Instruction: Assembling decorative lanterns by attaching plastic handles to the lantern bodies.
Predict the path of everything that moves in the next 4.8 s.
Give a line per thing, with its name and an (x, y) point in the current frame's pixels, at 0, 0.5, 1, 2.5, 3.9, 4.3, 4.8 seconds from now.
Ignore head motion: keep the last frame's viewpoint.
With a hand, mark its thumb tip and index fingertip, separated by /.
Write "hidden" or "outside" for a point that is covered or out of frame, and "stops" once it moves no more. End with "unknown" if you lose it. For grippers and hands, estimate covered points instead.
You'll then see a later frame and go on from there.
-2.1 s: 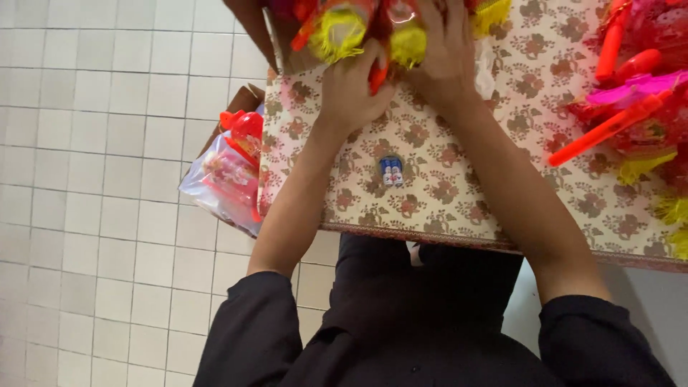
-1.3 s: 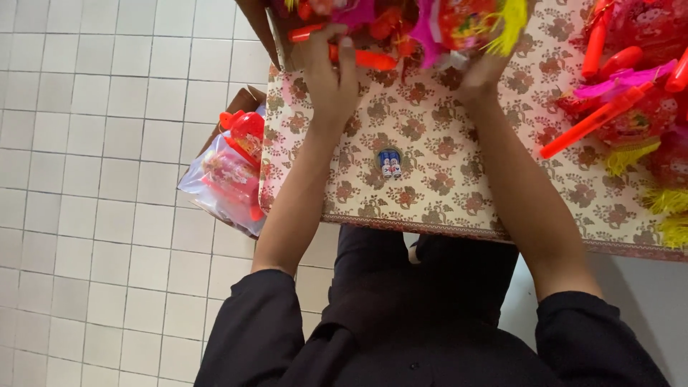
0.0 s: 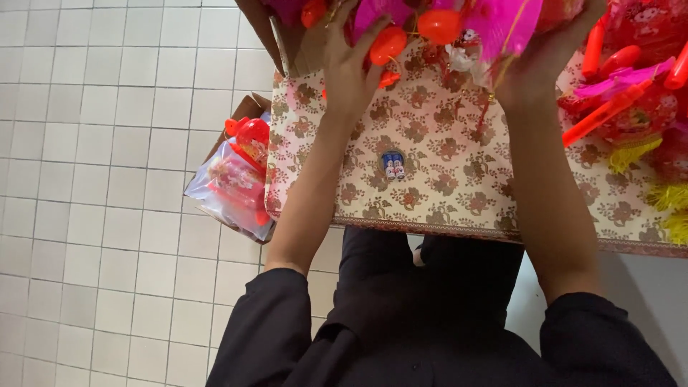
red lantern with pink canopy and yellow tassel: (527, 17) (518, 20) (531, 21) (510, 63) (535, 49) stops
orange plastic handle tube: (355, 87) (355, 87) (355, 87) (398, 105) (437, 116) (436, 110) (428, 112)
orange handle cap: (390, 78) (390, 78) (390, 78) (437, 96) (456, 116) (458, 110) (452, 110)
orange plastic handle tube: hidden (377, 43) (365, 57) (345, 56) stops
red lantern with pink canopy and yellow tassel: (376, 13) (365, 12) (359, 16) (372, 25) stops
left hand: (383, 45)/(385, 16) (377, 51)/(370, 13) (360, 62)/(363, 8) (408, 106)/(402, 91) (427, 111)/(422, 108) (429, 113)/(428, 100) (431, 120)/(423, 105)
right hand: outside (582, 3)/outside outside (550, 13)/outside (428, 107)/(442, 107) (438, 105)/(446, 101) (437, 110)/(443, 98)

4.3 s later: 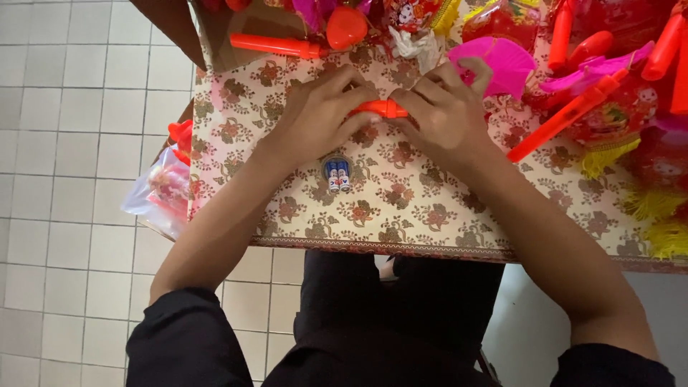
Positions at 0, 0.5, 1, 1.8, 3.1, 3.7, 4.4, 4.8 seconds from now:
orange plastic handle tube: (363, 109) (359, 111) (358, 113) (360, 112) (332, 73) (354, 97) (355, 114) (358, 123)
orange handle cap: (397, 110) (396, 109) (395, 111) (394, 112) (384, 128) (389, 138) stops
blue and white battery: (332, 176) (332, 176) (332, 176) (332, 176) (332, 176) (330, 168) (393, 109) (388, 121)
blue and white battery: (343, 175) (343, 175) (343, 175) (343, 175) (343, 175) (340, 163) (394, 124) (382, 139)
left hand: (376, 113)/(375, 98) (380, 122)/(370, 105) (377, 133)/(375, 108) (379, 121)/(370, 108) (337, 83)/(347, 67) (376, 101)/(366, 91) (370, 115)/(369, 110) (371, 118)/(375, 123)
right hand: (388, 103)/(396, 99) (389, 110)/(394, 96) (387, 112)/(391, 98) (385, 112)/(391, 100) (374, 139)/(371, 102) (345, 179)/(326, 182) (408, 116)/(409, 109) (381, 127)/(388, 103)

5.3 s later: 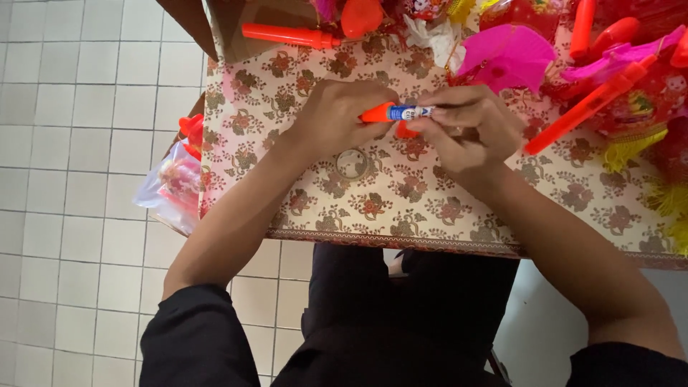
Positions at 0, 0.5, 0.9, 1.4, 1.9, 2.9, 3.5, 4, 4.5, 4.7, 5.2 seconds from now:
orange plastic handle tube: (372, 114) (367, 98) (371, 86) (368, 109) (373, 111) (370, 105) (385, 109) (384, 108) (372, 95) (388, 97) (374, 99)
orange handle cap: (406, 130) (406, 130) (410, 98) (399, 106) (401, 105) (409, 100) (412, 105) (413, 101) (413, 92) stops
blue and white battery: (411, 112) (386, 96) hidden hidden hidden hidden hidden hidden hidden hidden hidden
left hand: (392, 114)/(392, 119) (390, 107)/(387, 105) (375, 93)/(377, 72) (392, 115)/(391, 114) (390, 122)/(380, 113) (390, 105)/(385, 97) (387, 99)/(383, 123) (385, 89)/(386, 111) (390, 113)/(378, 88) (387, 93)/(383, 118) (395, 122)/(382, 95)
right hand: (414, 117)/(440, 125) (398, 101)/(396, 98) (403, 103)/(412, 87) (399, 85)/(403, 97) (394, 112)/(402, 100) (406, 103)/(407, 93) (402, 107)/(399, 98) (405, 108)/(402, 92) (411, 91)/(408, 82) (406, 92)/(404, 85) (404, 99)/(406, 87)

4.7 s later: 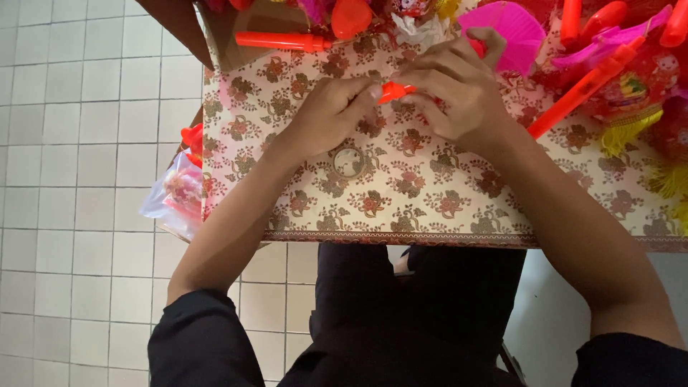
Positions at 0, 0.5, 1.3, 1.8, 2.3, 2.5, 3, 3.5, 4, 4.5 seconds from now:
red lantern with pink canopy and yellow tassel: (507, 19) (507, 19) (507, 19) (507, 19) (507, 19) (436, 57) (452, 44) (447, 52) (447, 54) (444, 57)
orange plastic handle tube: (382, 95) (369, 98) (370, 94) (391, 101) (310, 29) (313, 26) (330, 49) (327, 37) (337, 36) (343, 41)
orange handle cap: (404, 91) (405, 91) (404, 86) (410, 102) outside outside outside (335, 4) (347, 5) (355, 13)
left hand: (381, 91)/(378, 116) (390, 120)/(377, 94) (383, 111)/(383, 94) (373, 81)/(391, 80) (323, 36)/(319, 41) (306, 33)/(327, 42) (328, 46)/(341, 20) (319, 50)/(324, 13) (326, 54)/(341, 17) (333, 57)/(360, 36)
right hand: (399, 89)/(397, 82) (397, 96)/(399, 84) (397, 95)/(401, 74) (417, 74)/(421, 80) (456, 62)/outside (426, 97)/(436, 8) (498, 34)/outside (497, 60)/(502, 1) (503, 63)/(509, 5) (499, 64)/(500, 6)

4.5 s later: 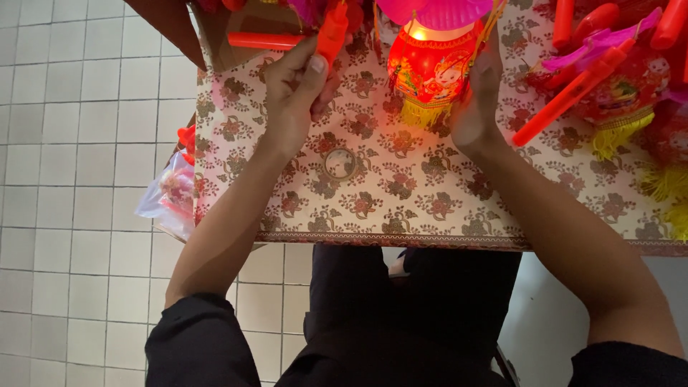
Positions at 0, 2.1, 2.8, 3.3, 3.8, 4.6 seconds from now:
red lantern with pink canopy and yellow tassel: (433, 59) (483, 52) (485, 43) stops
orange plastic handle tube: (329, 43) (365, 100) (370, 96) (365, 101) (371, 101) (372, 106)
orange handle cap: (340, 15) (402, 90) (400, 93) (399, 98) (396, 91) (390, 97)
left hand: (318, 58)/(346, 38) (379, 119)/(374, 90) (370, 99)/(377, 73) (377, 110)/(368, 89) (365, 94)/(373, 85) (365, 99)/(372, 89)
right hand: (486, 66)/(489, 9) (448, 53)/(444, 45) (377, 103)/(399, 79) (382, 108)/(404, 86) (381, 101)/(393, 72) (385, 114)/(395, 80)

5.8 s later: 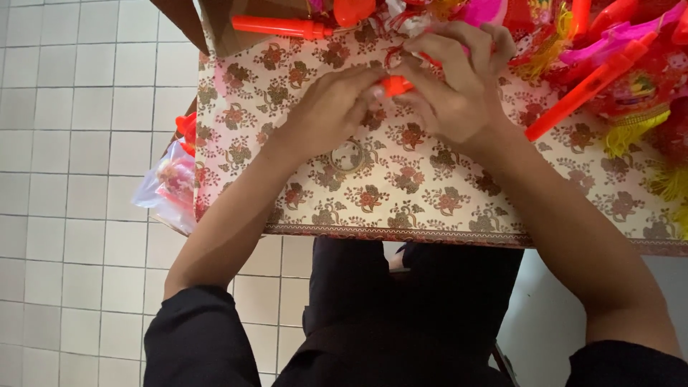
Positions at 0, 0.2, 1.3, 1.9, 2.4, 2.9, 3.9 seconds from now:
orange plastic handle tube: (385, 87) (372, 80) (354, 58) (369, 76) (344, 58) (342, 40) (359, 66)
orange handle cap: (402, 84) (412, 73) (386, 79) (386, 79) (386, 79) (386, 79) (392, 91)
blue and white battery: hidden hidden hidden hidden (391, 93) (367, 129) (352, 154)
left hand: (368, 93)/(391, 87) (372, 77)/(383, 77) (359, 62)/(363, 44) (369, 74)/(382, 69) (378, 74)/(392, 80) (326, 38)/(343, 38) (356, 53)/(342, 85)
right hand: (392, 94)/(406, 60) (391, 86)/(409, 54) (360, 156)/(362, 155) (391, 89)/(392, 63) (397, 91)/(384, 81) (380, 121)/(380, 121) (394, 94)/(385, 75)

